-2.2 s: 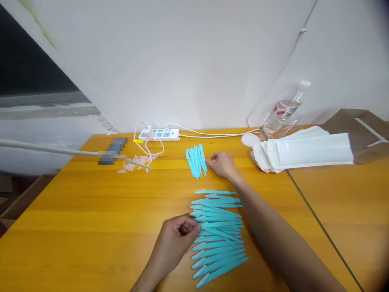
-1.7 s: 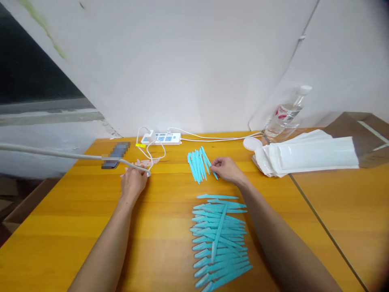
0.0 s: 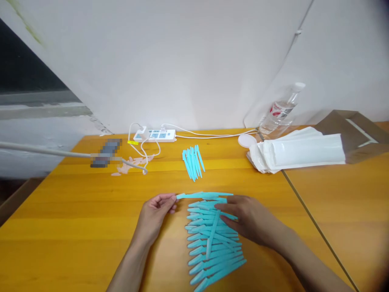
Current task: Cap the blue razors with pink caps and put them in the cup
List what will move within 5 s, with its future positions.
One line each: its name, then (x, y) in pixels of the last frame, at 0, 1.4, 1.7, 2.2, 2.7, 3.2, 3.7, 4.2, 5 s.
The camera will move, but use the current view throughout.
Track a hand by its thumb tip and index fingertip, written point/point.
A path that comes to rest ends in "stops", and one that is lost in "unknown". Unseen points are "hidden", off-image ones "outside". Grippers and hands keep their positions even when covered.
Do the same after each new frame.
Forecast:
blue razor: (201, 159) (212, 162) (218, 169) (212, 175) (204, 178) (211, 217) hidden hidden hidden
blue razor: hidden hidden hidden hidden hidden (198, 162) (207, 162) (208, 176) (210, 203)
translucent pink cap: hidden hidden (163, 166) (180, 173) (192, 177) (197, 216) hidden hidden hidden
translucent pink cap: hidden hidden hidden hidden hidden hidden hidden (177, 175) (196, 201)
left hand: (176, 197)/(176, 197) (157, 164)/(156, 165) (163, 168)/(163, 166) (176, 172)/(173, 173) (190, 177)/(186, 178) (195, 220)/(193, 219) (150, 162)/(150, 162) (173, 172)/(173, 173) (193, 200)/(192, 202)
right hand: (225, 216)/(221, 216) (216, 170)/(218, 171) (219, 173)/(218, 173) (210, 176)/(204, 175) (205, 179)/(201, 181) (202, 164)/(205, 163) (207, 163)/(208, 165) (208, 178)/(203, 174) (214, 175)/(213, 180)

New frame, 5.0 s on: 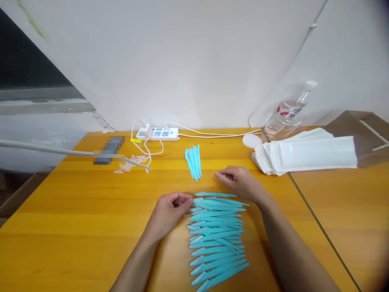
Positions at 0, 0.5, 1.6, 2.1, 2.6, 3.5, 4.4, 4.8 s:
blue razor: (199, 161) (198, 161) (206, 178) (205, 177) (206, 178) hidden hidden hidden
blue razor: hidden hidden hidden hidden hidden (198, 160) (206, 162) (209, 172)
left hand: (195, 200)/(194, 202) (164, 184)/(163, 186) (183, 173)/(182, 172) (181, 175)/(183, 173) (185, 179)/(186, 183) (191, 194)/(189, 200) (150, 162)/(150, 164) (185, 167)/(183, 166)
right hand: (217, 175)/(216, 180) (199, 162)/(204, 168) (211, 178)/(211, 181) (211, 177)/(212, 181) (212, 179)/(212, 183) (214, 187)/(221, 193) (206, 164)/(206, 165) (211, 175)/(209, 178)

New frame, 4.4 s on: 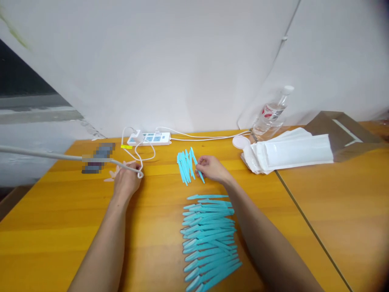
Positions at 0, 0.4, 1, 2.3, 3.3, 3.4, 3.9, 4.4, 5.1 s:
blue razor: (198, 165) (200, 175) (195, 179) hidden hidden hidden hidden hidden hidden
blue razor: hidden hidden (190, 161) (199, 169) (196, 177) (196, 177) (196, 178) (197, 177) (200, 201)
translucent pink cap: hidden (179, 170) (184, 178) hidden hidden hidden hidden hidden hidden
translucent pink cap: hidden hidden hidden hidden hidden (171, 173) (183, 177) (182, 177) (187, 196)
left hand: (141, 169)/(142, 170) (176, 172)/(175, 171) (182, 177)/(182, 177) (143, 178)/(140, 180) (172, 180)/(173, 179) (173, 177)/(173, 174) (179, 175)/(178, 176) (178, 179)/(178, 178) (185, 191)/(179, 200)
right hand: (198, 168)/(197, 169) (202, 178)/(201, 181) (201, 179)/(201, 187) (200, 169)/(201, 172) (199, 175)/(203, 181) stops

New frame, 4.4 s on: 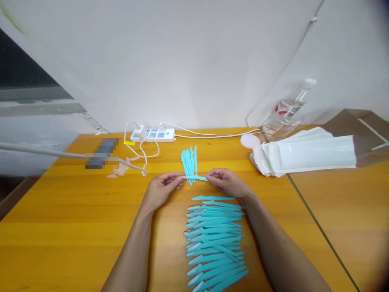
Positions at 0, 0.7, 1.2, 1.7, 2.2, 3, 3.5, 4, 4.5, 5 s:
blue razor: (202, 178) (206, 203) hidden hidden hidden hidden hidden hidden hidden hidden
blue razor: (196, 159) (196, 159) (196, 159) (210, 165) (210, 180) (208, 188) (218, 211) hidden hidden hidden
blue razor: hidden hidden hidden (193, 161) (193, 161) (193, 161) (193, 161) (193, 160) (200, 159) (213, 166)
translucent pink cap: (187, 177) (191, 197) hidden hidden hidden hidden hidden hidden hidden hidden
translucent pink cap: hidden hidden hidden hidden hidden (196, 189) (204, 205) hidden hidden hidden
translucent pink cap: hidden hidden hidden hidden (111, 177) (111, 177) (111, 177) (113, 177) (115, 176) (128, 180)
left hand: (182, 178)/(182, 177) (190, 192)/(183, 201) (163, 190)/(162, 192) (120, 177)/(121, 175) (143, 184)/(142, 183) (194, 189)/(193, 185) (200, 208)/(204, 204) (128, 181)/(128, 177) (118, 181)/(115, 182) (119, 179)/(116, 174)
right hand: (206, 177)/(208, 182) (207, 176)/(209, 182) (197, 160)/(199, 162) (215, 170)/(214, 168) (212, 180)/(211, 181) (206, 187)/(204, 189) (211, 168)/(212, 172) (194, 163)/(198, 165) (201, 163)/(201, 163) (217, 171)/(216, 172)

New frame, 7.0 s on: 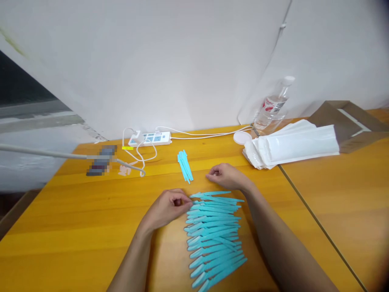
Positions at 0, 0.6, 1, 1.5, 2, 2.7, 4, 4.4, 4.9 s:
blue razor: (188, 165) (188, 165) (202, 165) (204, 174) (199, 179) (200, 180) hidden hidden hidden
blue razor: hidden hidden hidden hidden hidden (187, 163) (189, 165) (205, 168) (204, 175)
translucent pink cap: hidden hidden hidden (175, 178) (181, 178) (188, 180) hidden hidden hidden
left hand: (193, 204)/(192, 208) (109, 174)/(110, 168) (115, 172)/(112, 169) (172, 180)/(173, 176) (180, 180)/(179, 173) (183, 182)/(182, 175) (128, 172)/(123, 174) (135, 174)/(132, 175) (179, 177)/(179, 174)
right hand: (208, 175)/(212, 180) (190, 167)/(191, 170) (203, 169)/(204, 170) (207, 177)/(207, 183) (203, 179)/(203, 186) (204, 180)/(204, 188) (190, 165)/(194, 169) (207, 172)/(205, 171) (205, 177)/(203, 175)

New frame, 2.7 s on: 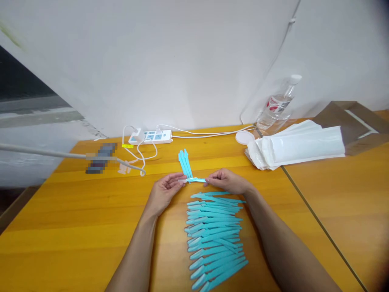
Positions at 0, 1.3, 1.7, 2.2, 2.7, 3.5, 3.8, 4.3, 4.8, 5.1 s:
blue razor: (188, 162) (190, 164) (207, 168) (206, 175) (200, 176) hidden hidden hidden hidden hidden
blue razor: hidden hidden (189, 162) (189, 162) (189, 162) (192, 163) (194, 157) (202, 164) (198, 174) (198, 174)
translucent pink cap: hidden hidden hidden (181, 175) (189, 177) hidden hidden hidden hidden hidden
left hand: (184, 182)/(183, 175) (127, 170)/(122, 172) (135, 172)/(131, 173) (180, 177)/(179, 173) (187, 179)/(187, 176) (147, 182)/(146, 180) (126, 173)/(122, 173) (128, 179)/(127, 179) (179, 175)/(181, 175) (183, 176)/(185, 176)
right hand: (205, 180)/(204, 188) (191, 165)/(194, 168) (208, 172)/(206, 170) (206, 177)/(204, 175) (203, 179)/(200, 178) (193, 162)/(196, 162) (198, 163)/(200, 162) (209, 169)/(209, 169) (206, 175)/(205, 178) (206, 175)/(205, 178)

